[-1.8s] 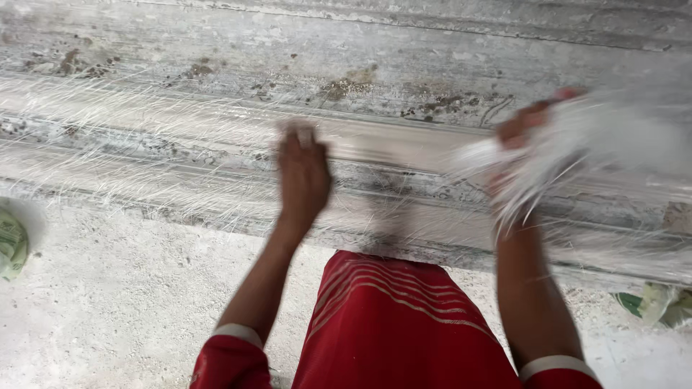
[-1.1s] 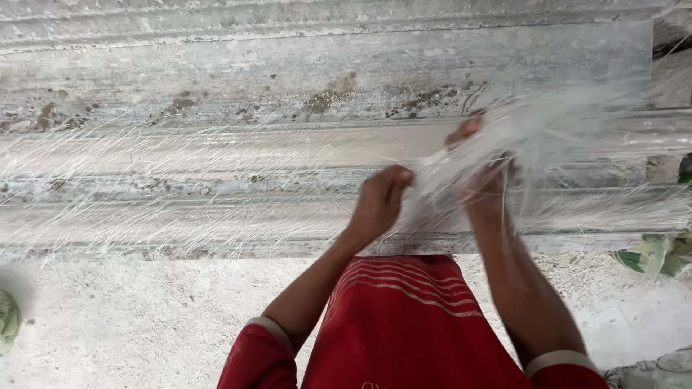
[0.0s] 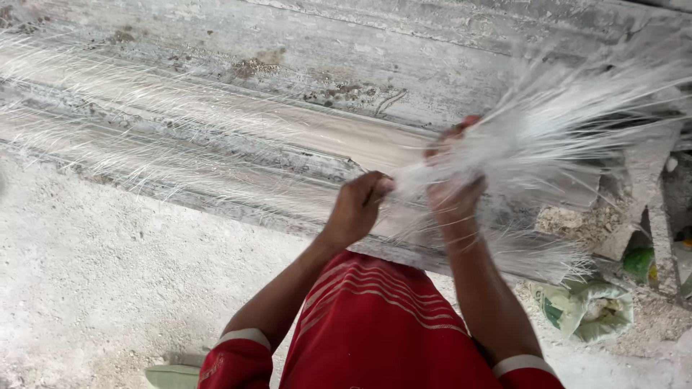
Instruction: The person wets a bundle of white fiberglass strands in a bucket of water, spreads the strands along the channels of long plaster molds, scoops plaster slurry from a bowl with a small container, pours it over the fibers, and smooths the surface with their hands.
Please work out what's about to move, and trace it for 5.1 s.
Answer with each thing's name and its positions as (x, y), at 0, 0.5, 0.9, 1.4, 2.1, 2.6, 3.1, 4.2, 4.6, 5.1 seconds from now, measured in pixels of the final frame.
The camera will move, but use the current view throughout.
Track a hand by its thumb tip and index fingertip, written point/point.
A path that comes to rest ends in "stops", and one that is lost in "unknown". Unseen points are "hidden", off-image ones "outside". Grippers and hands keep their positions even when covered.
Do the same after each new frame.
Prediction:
bundle of white fiberglass strands: (492, 146) (501, 167) (661, 190) outside outside outside outside outside outside outside
left hand: (380, 187)/(385, 186) (401, 180)/(398, 181) (351, 149)/(338, 138) (410, 158)/(407, 161) (506, 191)/(497, 193) (460, 170)/(453, 174) (396, 165)/(392, 165) (498, 177)/(486, 178) (564, 210)/(558, 176) (545, 197)/(538, 196)
right hand: (490, 144)/(475, 120) (535, 160)/(513, 132) outside outside outside outside outside outside outside outside

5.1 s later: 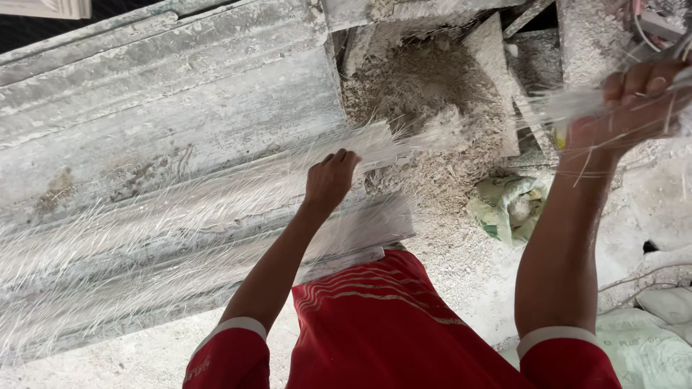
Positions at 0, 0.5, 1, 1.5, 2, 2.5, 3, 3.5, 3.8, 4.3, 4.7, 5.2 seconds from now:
bundle of white fiberglass strands: (638, 95) (608, 107) (539, 95) (377, 91) (184, 200) (148, 139) outside (32, 186) outside outside outside outside
left hand: (355, 161)/(352, 162) (343, 159)/(336, 160) (311, 166)/(308, 151) (179, 205)/(171, 190) (153, 242)/(161, 215) (10, 245)/outside outside outside outside outside outside outside
right hand: outside/(676, 67) (649, 90)/(625, 83) (551, 78)/(530, 79) (372, 77)/(359, 82) (177, 186)/(168, 179) (136, 110)/(140, 122) outside (20, 177)/(34, 191) outside outside outside outside

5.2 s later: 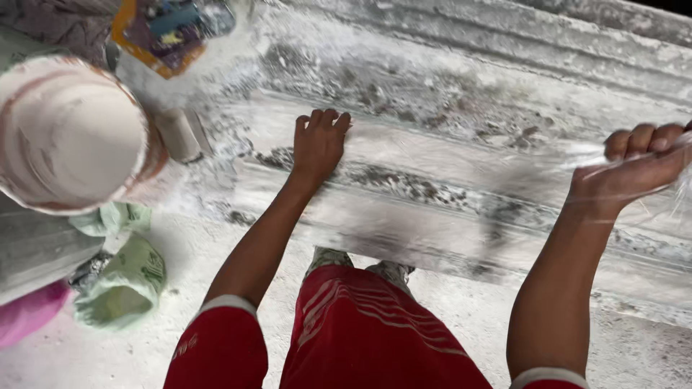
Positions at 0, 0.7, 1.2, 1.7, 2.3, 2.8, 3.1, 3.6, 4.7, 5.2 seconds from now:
bundle of white fiberglass strands: (638, 155) (449, 191) (138, 254) outside hidden hidden hidden hidden hidden hidden
small plastic scoop with black handle: (183, 135) (183, 135) (183, 135) (183, 135) (183, 135) (183, 135) (183, 135) (183, 135) (237, 118) (94, 124)
left hand: (338, 127)/(342, 119) (291, 213)/(284, 180) (92, 291)/(133, 263) outside outside (92, 309)/(105, 296) (159, 344)/(160, 343) (242, 301)/(248, 303) (216, 133)/(210, 118) (92, 131)/(64, 107)
right hand: outside/(671, 136) (477, 175)/(458, 162) (126, 227)/(112, 226) outside outside (132, 318)/(148, 311) (217, 351)/(229, 351) (324, 368)/(323, 376) (291, 168)/(291, 160) (275, 175)/(270, 169)

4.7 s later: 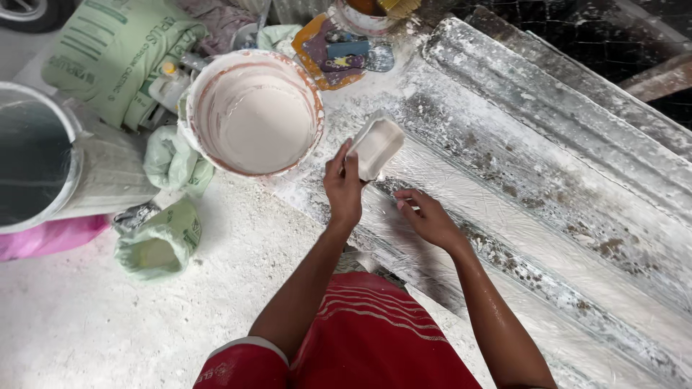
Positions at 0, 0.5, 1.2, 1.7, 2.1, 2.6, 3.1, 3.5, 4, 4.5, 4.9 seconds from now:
small plastic scoop with black handle: (375, 148) (256, 112) (272, 124) (309, 80) (406, 141) (400, 146) (482, 192) (603, 272) outside outside outside
left hand: (350, 154)/(344, 137) (251, 117)/(241, 92) (252, 129)/(254, 118) (282, 97)/(288, 78) (379, 136)/(383, 127) (379, 145)/(381, 130) (451, 182)/(455, 166) (554, 241)/(554, 225) outside outside outside
right hand: (399, 204)/(395, 196) (383, 205)/(375, 197) (377, 200)/(371, 195) (416, 210)/(410, 204) (456, 249)/(451, 241) (471, 277)/(467, 268) (518, 326)/(512, 313) outside outside outside outside

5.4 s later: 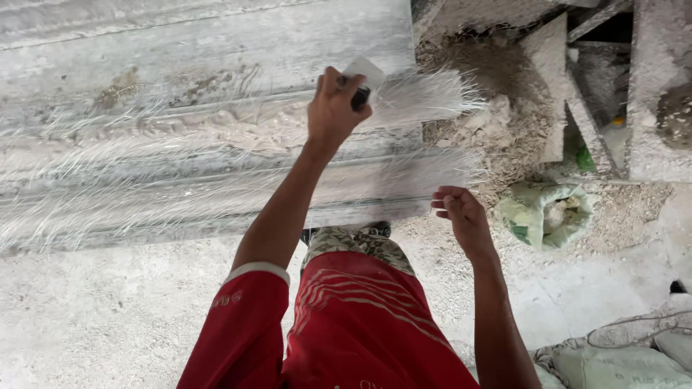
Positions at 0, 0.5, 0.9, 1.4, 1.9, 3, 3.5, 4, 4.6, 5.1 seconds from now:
small plastic scoop with black handle: (362, 81) (453, 69) (337, 82) (65, 214) outside outside outside outside outside outside
left hand: (367, 108)/(361, 78) (453, 94)/(454, 65) (350, 99)/(334, 79) (66, 234)/(67, 225) outside outside outside outside outside outside
right hand: (448, 197)/(440, 191) (467, 201)/(458, 195) (427, 179)/(419, 174) (172, 205)/(174, 204) (29, 261)/(35, 263) outside outside outside outside outside

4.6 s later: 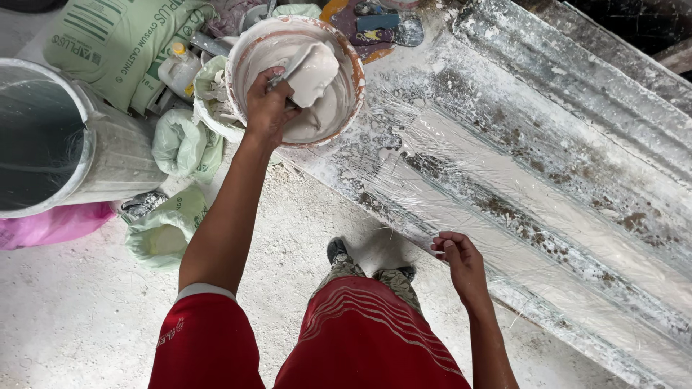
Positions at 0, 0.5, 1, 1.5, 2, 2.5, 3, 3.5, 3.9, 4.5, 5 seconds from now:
small plastic scoop with black handle: (309, 73) (389, 131) (385, 177) (405, 187) (527, 254) (677, 351) outside outside outside outside outside
left hand: (288, 86)/(285, 70) (358, 132)/(362, 121) (367, 174)/(369, 162) (394, 186)/(394, 170) (521, 252)/(520, 236) (668, 352)/(675, 338) outside outside outside outside outside
right hand: (447, 242)/(440, 236) (464, 259)/(457, 251) (477, 286)/(470, 277) (497, 305)/(489, 296) outside outside outside outside outside outside outside

